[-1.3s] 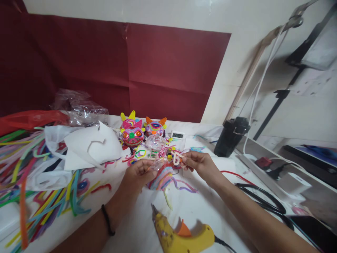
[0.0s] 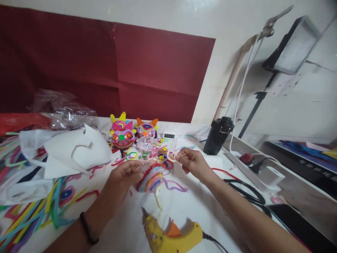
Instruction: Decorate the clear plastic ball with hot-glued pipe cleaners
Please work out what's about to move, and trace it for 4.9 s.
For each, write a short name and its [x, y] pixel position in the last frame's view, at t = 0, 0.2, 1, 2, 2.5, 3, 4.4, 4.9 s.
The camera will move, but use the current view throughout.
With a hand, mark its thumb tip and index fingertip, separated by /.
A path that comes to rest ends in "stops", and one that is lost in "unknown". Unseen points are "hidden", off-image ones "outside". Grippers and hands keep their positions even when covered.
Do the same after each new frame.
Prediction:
plastic ball with rainbow rings: [151, 176] [156, 186] [167, 207] [142, 163] [140, 164] [141, 165] [150, 170] [154, 170]
yellow hot glue gun: [170, 238] [170, 238] [170, 238] [170, 238] [165, 244] [165, 244] [185, 207] [189, 197]
pale pink pipe cleaner: [172, 156] [170, 153] [162, 165] [176, 162] [177, 171] [177, 171] hidden hidden
left hand: [148, 172]/[144, 165] [150, 183]/[151, 164] [156, 209]/[152, 196] [131, 161]/[134, 150] [130, 165]/[132, 155] [133, 162]/[135, 156] [148, 173]/[144, 169] [150, 177]/[150, 172]
right hand: [173, 157]/[179, 161] [174, 154]/[176, 158] [175, 153]/[176, 159] [180, 164]/[174, 163] outside/[170, 246] outside/[162, 239] [194, 238]/[181, 194] [197, 208]/[184, 196]

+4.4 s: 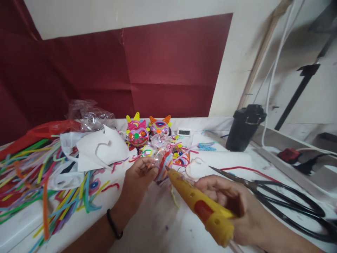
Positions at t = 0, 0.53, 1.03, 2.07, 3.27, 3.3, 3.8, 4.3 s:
yellow hot glue gun: [202, 206] [206, 196] [211, 193] hidden [211, 186] [211, 186] [208, 189] [207, 194]
left hand: [160, 169]/[156, 164] [163, 172]/[163, 167] stops
right hand: [212, 242]/[196, 191] [214, 209]/[199, 194] [218, 210]/[201, 190] unknown

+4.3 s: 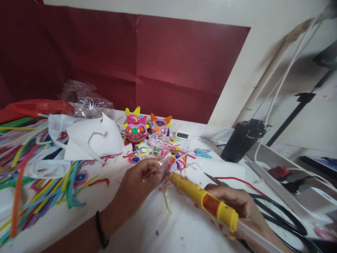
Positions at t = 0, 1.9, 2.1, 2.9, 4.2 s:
plastic ball with rainbow rings: [166, 164] [168, 174] [168, 174] [183, 172] [179, 178]
yellow hot glue gun: [204, 202] [178, 250] stops
left hand: [160, 174]/[161, 169] [158, 165]/[161, 160] unknown
right hand: [218, 229]/[203, 201] [181, 166]/[176, 154] [180, 165]/[176, 155] [189, 161]/[188, 159] [186, 165]/[183, 161]

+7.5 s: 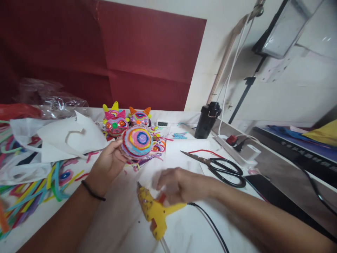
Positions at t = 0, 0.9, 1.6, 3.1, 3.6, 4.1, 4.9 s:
plastic ball with rainbow rings: hidden [161, 165] [169, 163] [177, 174] [177, 175] [177, 175] [173, 172]
yellow hot glue gun: [156, 211] [156, 211] [156, 211] [156, 211] [154, 211] [188, 145] [184, 153]
right hand: [162, 200]/[156, 192] [171, 174]/[169, 165] [174, 175]/[170, 154] [193, 181]/[195, 182] [173, 222]/[175, 217] [202, 154]/[201, 154] [194, 157]/[194, 156]

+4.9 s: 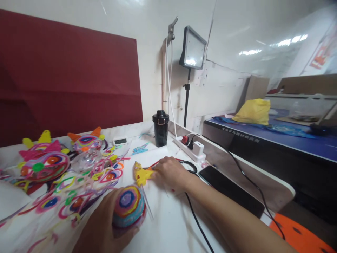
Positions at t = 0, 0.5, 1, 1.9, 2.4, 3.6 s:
plastic ball with rainbow rings: [128, 207] [114, 222] [114, 223] [113, 226] [116, 228] [116, 228]
yellow hot glue gun: [143, 174] [147, 181] stops
red pipe cleaner: [155, 163] [155, 163] [160, 155] [157, 153] [153, 169] [163, 166]
purple pipe cleaner: [100, 193] [100, 193] [100, 193] [100, 193] [103, 194] [105, 181]
left hand: [131, 220]/[124, 192] [117, 237]/[110, 196] unknown
right hand: [152, 176]/[154, 172] [167, 157]/[165, 156] [169, 156]/[169, 152] [163, 159]/[162, 161] [167, 158]/[164, 158] [115, 176]/[112, 182]

